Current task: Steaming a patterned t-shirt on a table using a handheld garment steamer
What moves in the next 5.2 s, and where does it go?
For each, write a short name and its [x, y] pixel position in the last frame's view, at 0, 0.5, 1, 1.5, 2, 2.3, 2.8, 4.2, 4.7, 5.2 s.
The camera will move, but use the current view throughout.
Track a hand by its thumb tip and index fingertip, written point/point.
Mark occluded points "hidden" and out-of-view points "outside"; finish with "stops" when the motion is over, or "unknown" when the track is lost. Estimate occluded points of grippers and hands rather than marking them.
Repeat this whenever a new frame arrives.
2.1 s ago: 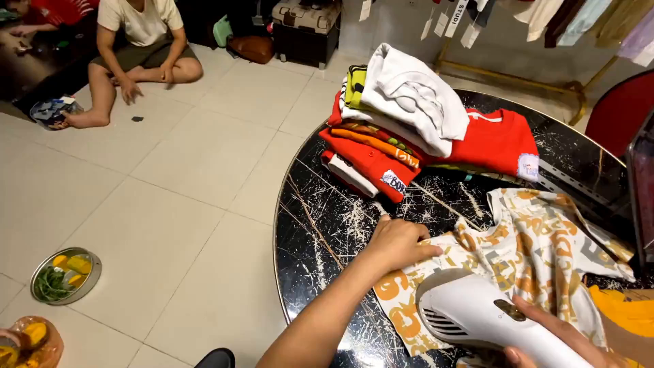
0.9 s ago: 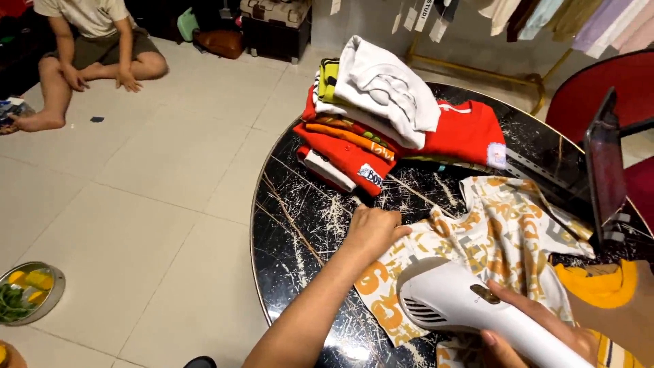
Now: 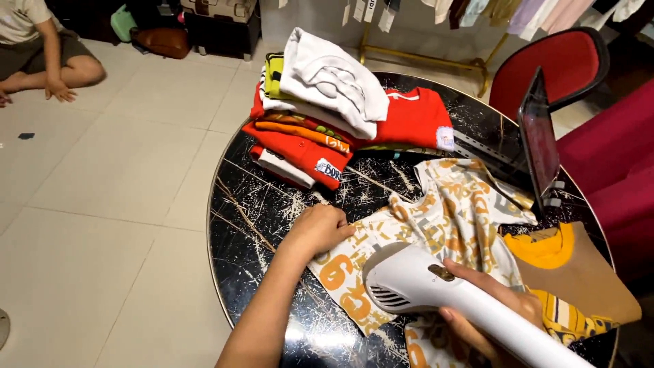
white handheld garment steamer: [465, 297] [470, 301] [510, 299] [516, 303] [494, 290] [475, 280] [468, 273] [460, 266] [458, 271] [455, 272]
white t-shirt with orange and grey number pattern: [453, 240] [450, 238] [466, 245] [466, 245] [457, 245] [448, 229] stops
left hand: [355, 230]/[340, 236] [320, 261]/[316, 252] [396, 320]/[392, 272] [376, 334]/[376, 290] [396, 315]/[397, 318] [390, 311]/[393, 310] [406, 316]/[392, 315] unknown
right hand: [445, 312]/[448, 270] [439, 308]/[443, 267] [460, 285]/[470, 252] [458, 288]/[468, 252] [459, 294]/[469, 257] [466, 294]/[472, 251] [466, 286]/[470, 246] [477, 290]/[472, 243] [504, 296]/[490, 252] [466, 292]/[469, 247]

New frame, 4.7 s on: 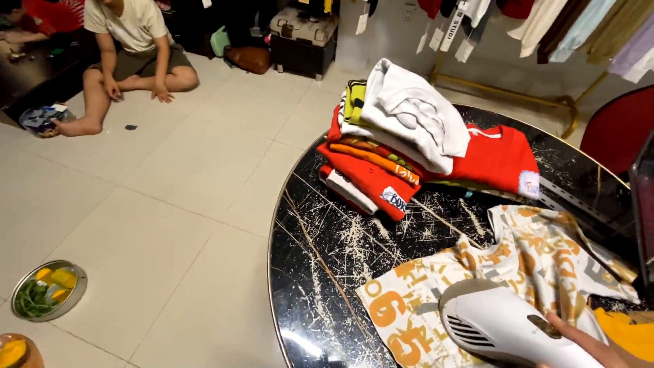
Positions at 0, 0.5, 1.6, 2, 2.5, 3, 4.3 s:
white handheld garment steamer: [523, 331] [524, 332] [525, 320] [528, 328] [526, 331] [538, 340] [547, 348]
right hand: outside/[568, 318] [537, 359]/[546, 307] [536, 344]/[538, 294] [536, 354]/[538, 299] [533, 356]/[539, 302] [548, 327]/[534, 333] outside/[562, 310]

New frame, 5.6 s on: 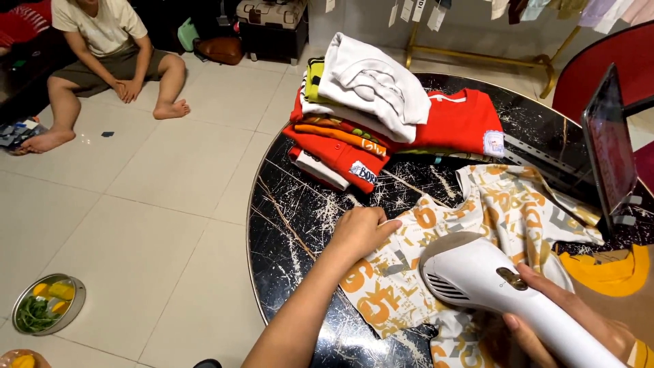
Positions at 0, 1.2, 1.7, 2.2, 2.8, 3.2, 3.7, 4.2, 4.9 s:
white handheld garment steamer: [516, 298] [523, 300] [544, 313] [518, 328] [486, 295] [456, 277] [448, 285] [440, 295] [443, 306]
white t-shirt with orange and grey number pattern: [490, 237] [489, 237] [500, 246] [499, 253] [488, 242] stops
left hand: [401, 223]/[381, 233] [398, 224]/[383, 232] [400, 224]/[386, 229] [401, 220]/[385, 225] [373, 213]/[364, 215] [362, 206]/[355, 208] [355, 191]/[351, 194] [351, 185]/[348, 192] [359, 197]/[352, 204]
right hand: [533, 304]/[519, 269] [518, 316]/[528, 266] [512, 318]/[522, 268] [474, 320]/[481, 278] [429, 286]/[436, 247] [404, 270]/[409, 230] [398, 281]/[400, 242] [394, 295]/[395, 252] [398, 307]/[398, 264]

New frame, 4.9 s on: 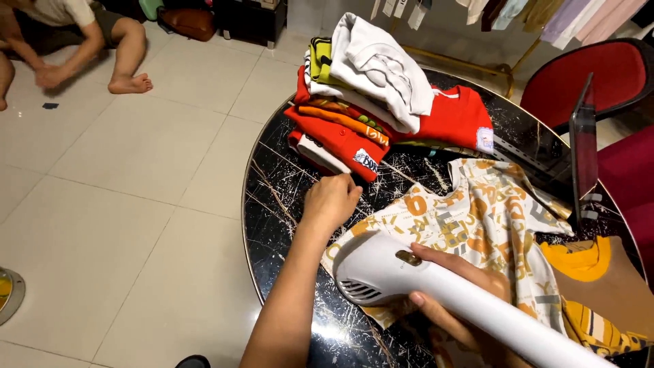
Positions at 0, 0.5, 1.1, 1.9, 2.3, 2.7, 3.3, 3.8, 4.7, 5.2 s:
white handheld garment steamer: [460, 295] [442, 303] [434, 312] [484, 317] [514, 310] [501, 312] [520, 301] [517, 279] [511, 265] [505, 258]
left hand: [360, 188]/[351, 194] [382, 218]/[362, 222] [385, 209]/[371, 212] [385, 210]/[370, 216] [379, 215]/[369, 218] [377, 214]/[369, 218] [378, 216]/[372, 220] [376, 215]/[377, 222] [368, 212]/[373, 219] [368, 210]/[370, 217]
right hand: [414, 298]/[414, 255] [449, 324]/[449, 273] [458, 353]/[449, 282] [490, 354]/[487, 285] [485, 322]/[492, 273] [469, 319]/[474, 272] [479, 299]/[486, 258] [462, 272]/[468, 234] [459, 259]/[463, 224] [454, 246]/[457, 214]

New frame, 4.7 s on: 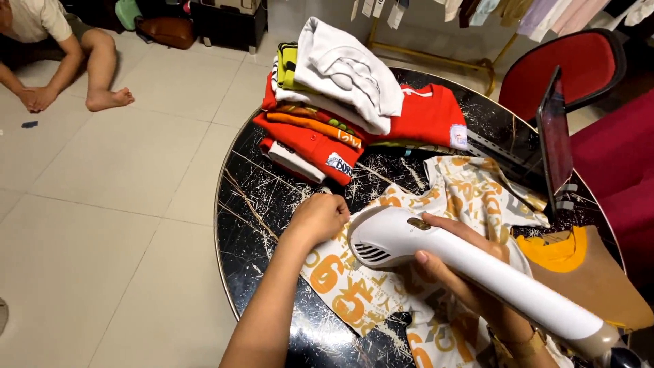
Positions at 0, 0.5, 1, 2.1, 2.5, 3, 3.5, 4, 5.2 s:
white handheld garment steamer: [470, 260] [464, 252] [465, 252] [439, 235] [433, 232] [431, 238] [408, 260] [398, 263] [449, 290]
white t-shirt with orange and grey number pattern: [451, 227] [449, 225] [447, 225] [430, 221] [423, 220] [421, 221] [425, 228] stops
left hand: [340, 214]/[345, 221] [340, 212]/[342, 219] [337, 227]/[330, 226] [331, 230]/[314, 232] [321, 236]/[311, 236] [306, 225]/[307, 241] [325, 208]/[309, 228] [324, 195]/[315, 199] [325, 202]/[314, 208]
right hand: [421, 257]/[425, 221] [416, 243]/[419, 211] [416, 246]/[419, 213] [412, 243]/[417, 210] [411, 243]/[415, 210] [406, 248]/[409, 213] [390, 277]/[386, 234] [374, 278]/[373, 232] [449, 307]/[450, 256]

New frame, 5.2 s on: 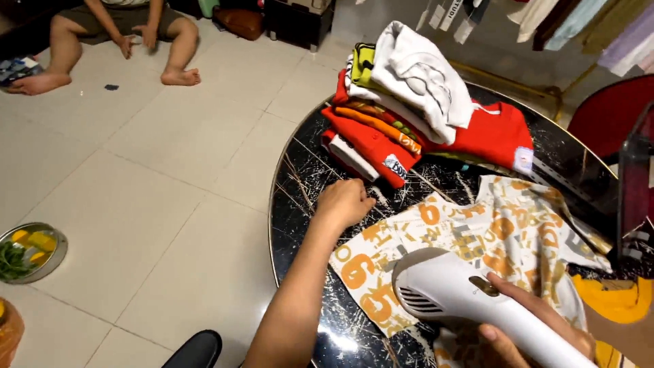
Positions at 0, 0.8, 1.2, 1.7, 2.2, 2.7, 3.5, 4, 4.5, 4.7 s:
white handheld garment steamer: [493, 309] [521, 312] [536, 312] [544, 309] [528, 314] [527, 312] [643, 309] [551, 316] [529, 319] [531, 319]
white t-shirt with orange and grey number pattern: [485, 251] [498, 254] [501, 249] [499, 250] [499, 251] [500, 254] [500, 282] [482, 271] stops
left hand: [374, 200]/[362, 204] [395, 228]/[383, 223] [395, 223]/[383, 224] [396, 222]/[382, 224] [395, 222]/[379, 225] [384, 201]/[377, 206] [388, 220]/[379, 217] [384, 200]/[367, 201] [379, 197]/[365, 191] [378, 191]/[365, 194]
right hand: [490, 326]/[499, 275] [488, 323]/[498, 277] [505, 316]/[517, 270] [503, 307]/[519, 265] [488, 314]/[501, 272] [491, 314]/[504, 271] [609, 301]/[632, 270] [516, 322]/[531, 276] [488, 318]/[502, 277] [487, 319]/[503, 277]

